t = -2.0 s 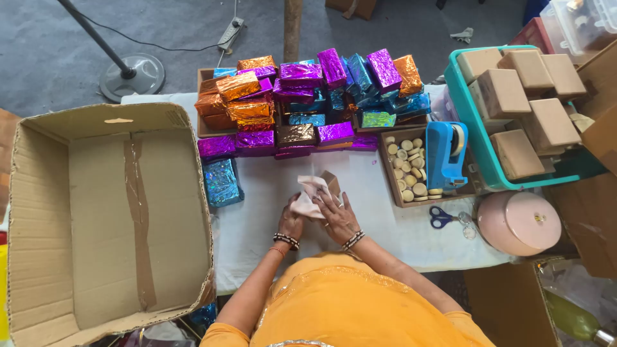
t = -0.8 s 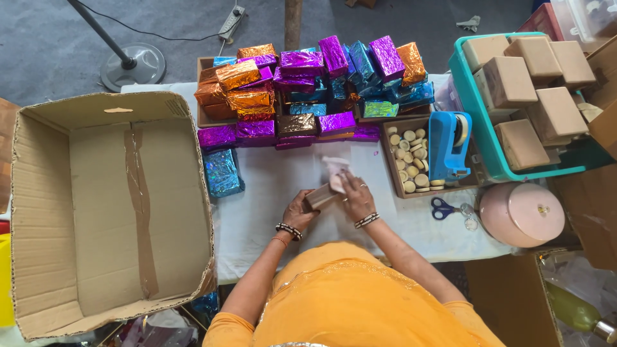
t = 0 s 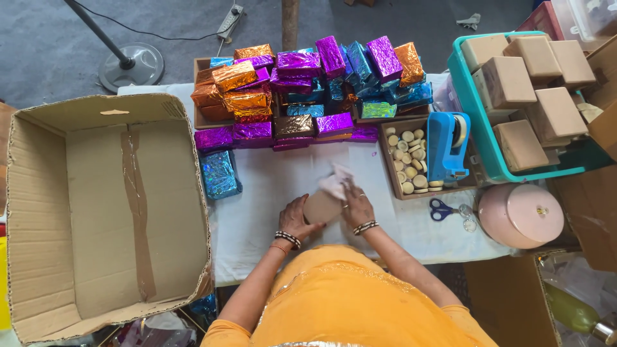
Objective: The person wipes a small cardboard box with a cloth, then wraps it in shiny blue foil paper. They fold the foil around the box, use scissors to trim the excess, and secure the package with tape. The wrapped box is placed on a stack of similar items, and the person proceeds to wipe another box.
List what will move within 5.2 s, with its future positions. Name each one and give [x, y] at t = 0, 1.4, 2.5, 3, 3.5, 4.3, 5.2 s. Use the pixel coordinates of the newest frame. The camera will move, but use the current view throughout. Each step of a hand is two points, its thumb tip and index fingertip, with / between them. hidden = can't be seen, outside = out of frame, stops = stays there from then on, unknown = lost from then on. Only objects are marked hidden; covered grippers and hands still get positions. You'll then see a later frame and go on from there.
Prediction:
small brown cardboard box: [322, 206] [320, 197] [310, 188] [305, 169] [324, 181] [370, 201] [363, 195]
pale pink cloth: [336, 181] [323, 177] [310, 151] [302, 140] [352, 168] [394, 141] [372, 154]
left hand: [322, 226]/[306, 195] [315, 202]/[310, 193] [295, 177]/[296, 168] [269, 158]/[280, 145] [297, 182]/[320, 162] [347, 203]/[367, 191] [338, 194]/[346, 176]
right hand: [343, 200]/[344, 182] [332, 197]/[330, 178] [325, 172]/[316, 155] [327, 154]/[319, 133] [368, 195]/[367, 170] [403, 148]/[391, 140] [389, 161]/[367, 158]

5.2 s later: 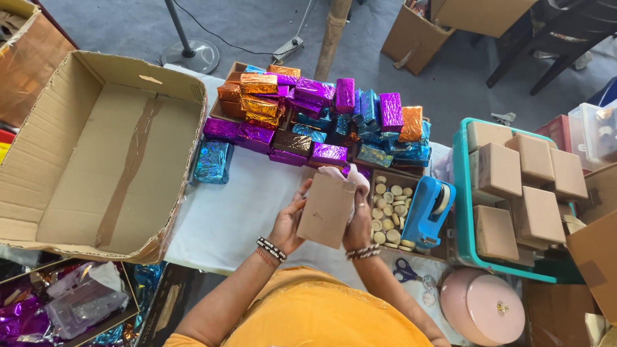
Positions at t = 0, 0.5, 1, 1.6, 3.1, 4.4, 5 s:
small brown cardboard box: [327, 209] [330, 209] [332, 213] [309, 185] [304, 204] [321, 210] [308, 212]
pale pink cloth: [349, 176] [357, 167] [357, 161] [344, 181] [309, 194] [342, 171] [327, 173]
left hand: [303, 197]/[319, 187] [327, 205]/[315, 176] [328, 210]/[310, 176] [301, 190]/[276, 168] [297, 193]/[289, 175] [311, 214]/[308, 201] [307, 215]/[301, 198]
right hand: [360, 187]/[344, 180] [363, 180]/[349, 171] [363, 173]/[351, 163] [340, 193]/[328, 188] [332, 212]/[332, 191] [346, 185]/[342, 183] [327, 189]/[328, 174]

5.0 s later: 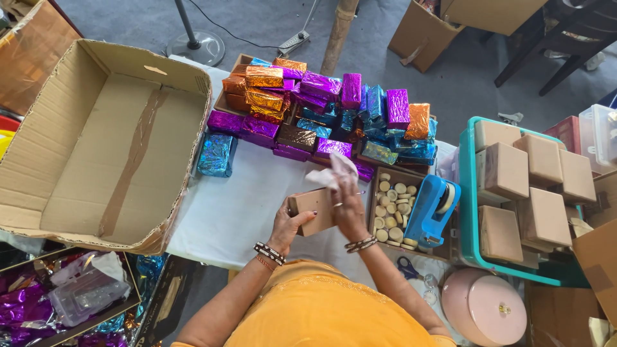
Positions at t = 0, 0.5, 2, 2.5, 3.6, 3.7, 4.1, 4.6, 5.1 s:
small brown cardboard box: [314, 211] [330, 208] [319, 205] [319, 198] [301, 190] [306, 192] [318, 209] [316, 215] [310, 216]
pale pink cloth: [334, 173] [362, 176] [308, 190] [345, 176] [333, 191] [338, 184] [340, 176] [294, 210] [347, 208]
left hand: [313, 214]/[307, 197] [289, 194]/[299, 177] [306, 210]/[303, 190] [300, 204]/[299, 180] [297, 190]/[293, 185] [299, 195]/[294, 186] [302, 216]/[305, 206] [298, 225]/[299, 222] [300, 222]/[298, 218]
right hand: [333, 189]/[335, 173] [379, 188]/[367, 179] [308, 208]/[309, 184] [349, 195]/[337, 189] [334, 203]/[321, 201] [338, 199]/[332, 195] [339, 190]/[337, 188] [291, 228]/[297, 202] [341, 223]/[349, 204]

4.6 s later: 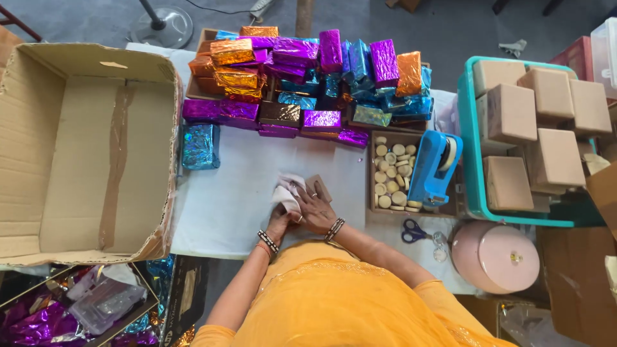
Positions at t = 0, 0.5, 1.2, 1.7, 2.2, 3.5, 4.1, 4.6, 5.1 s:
small brown cardboard box: [313, 194] [307, 196] [304, 197] [311, 192] [311, 192] [311, 192] [311, 192] [324, 187] [337, 181]
pale pink cloth: [288, 194] [345, 180] [348, 181] stops
blue and silver foil sheet: hidden hidden hidden hidden hidden hidden [232, 264] [267, 176] [287, 202]
left hand: [296, 208]/[297, 204] [297, 206]/[295, 200] [298, 204]/[274, 183] [303, 217]/[279, 192] [213, 244]/[199, 238] [199, 238]/[181, 245] [229, 252]/[235, 249] [264, 211]/[262, 196] [292, 243]/[291, 236]
right hand: [289, 215]/[290, 187] [340, 197]/[345, 177] [339, 209]/[340, 188] [341, 217]/[341, 197] [345, 210]/[344, 190] [341, 205]/[342, 186] [334, 188]/[335, 176] [313, 206]/[317, 178] [335, 191]/[338, 174]

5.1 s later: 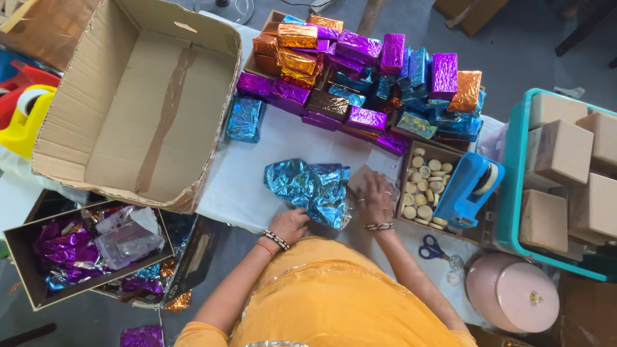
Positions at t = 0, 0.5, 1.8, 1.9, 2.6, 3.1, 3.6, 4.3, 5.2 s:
small brown cardboard box: [362, 182] [368, 192] [368, 192] [368, 192] [368, 192] [368, 192] [360, 184] [413, 188] [412, 199]
blue and silver foil sheet: [310, 190] [323, 186] [316, 188] [314, 186] [296, 186] [302, 191] [304, 190] [304, 189] [304, 184]
left hand: [307, 229]/[307, 223] [311, 228]/[312, 218] [308, 189]/[315, 177] [318, 205]/[325, 191] [290, 191]/[293, 179] [293, 211]/[304, 182] [294, 210]/[304, 181] [295, 209]/[305, 179] [282, 174]/[284, 152]
right hand: [359, 190]/[367, 174] [334, 213]/[338, 202] [302, 202]/[306, 186] [303, 207]/[307, 189] [288, 216]/[297, 184] [322, 221]/[333, 202] [352, 198]/[360, 165] [395, 192]/[426, 182] [301, 209]/[316, 186]

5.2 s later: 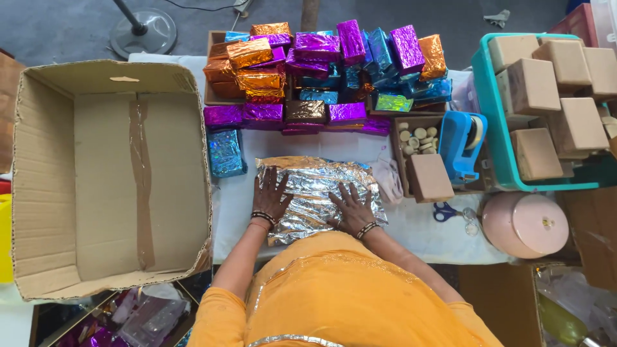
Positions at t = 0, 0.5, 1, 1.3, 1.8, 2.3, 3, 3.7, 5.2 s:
small brown cardboard box: [429, 177] [429, 177] [429, 177] [429, 177] [429, 177] [429, 177] [429, 169] [429, 162] [319, 199]
left hand: [292, 196]/[285, 174] [322, 223]/[323, 198] [321, 225]/[322, 201] [309, 214]/[323, 201] [322, 222]/[323, 198] [321, 219]/[322, 197] [321, 218]/[315, 193] [318, 220]/[314, 194] [310, 222]/[299, 181]
right hand: [327, 223]/[331, 195] [326, 209]/[331, 186] [329, 181]/[324, 162] [345, 163]/[350, 142] [343, 203]/[348, 180] [437, 180]/[457, 174] [439, 178]/[458, 182] [437, 169]/[441, 172] [336, 215]/[324, 182]

